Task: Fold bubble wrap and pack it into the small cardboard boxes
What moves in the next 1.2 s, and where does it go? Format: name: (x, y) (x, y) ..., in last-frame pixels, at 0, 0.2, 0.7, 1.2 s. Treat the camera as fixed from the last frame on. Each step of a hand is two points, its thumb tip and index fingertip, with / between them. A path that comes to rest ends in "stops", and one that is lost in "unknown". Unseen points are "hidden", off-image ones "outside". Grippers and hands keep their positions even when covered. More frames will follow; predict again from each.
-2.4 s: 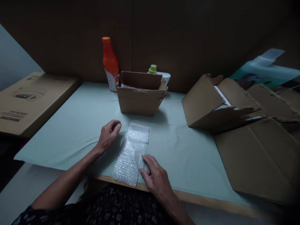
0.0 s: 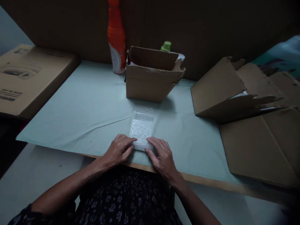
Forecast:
left hand: (133, 145)/(138, 141) (134, 139)/(137, 133) (133, 139)/(136, 132) (133, 137)/(136, 129)
right hand: (148, 148)/(145, 142) (146, 149)/(143, 144) (147, 148)/(145, 140) (146, 145)/(144, 135)

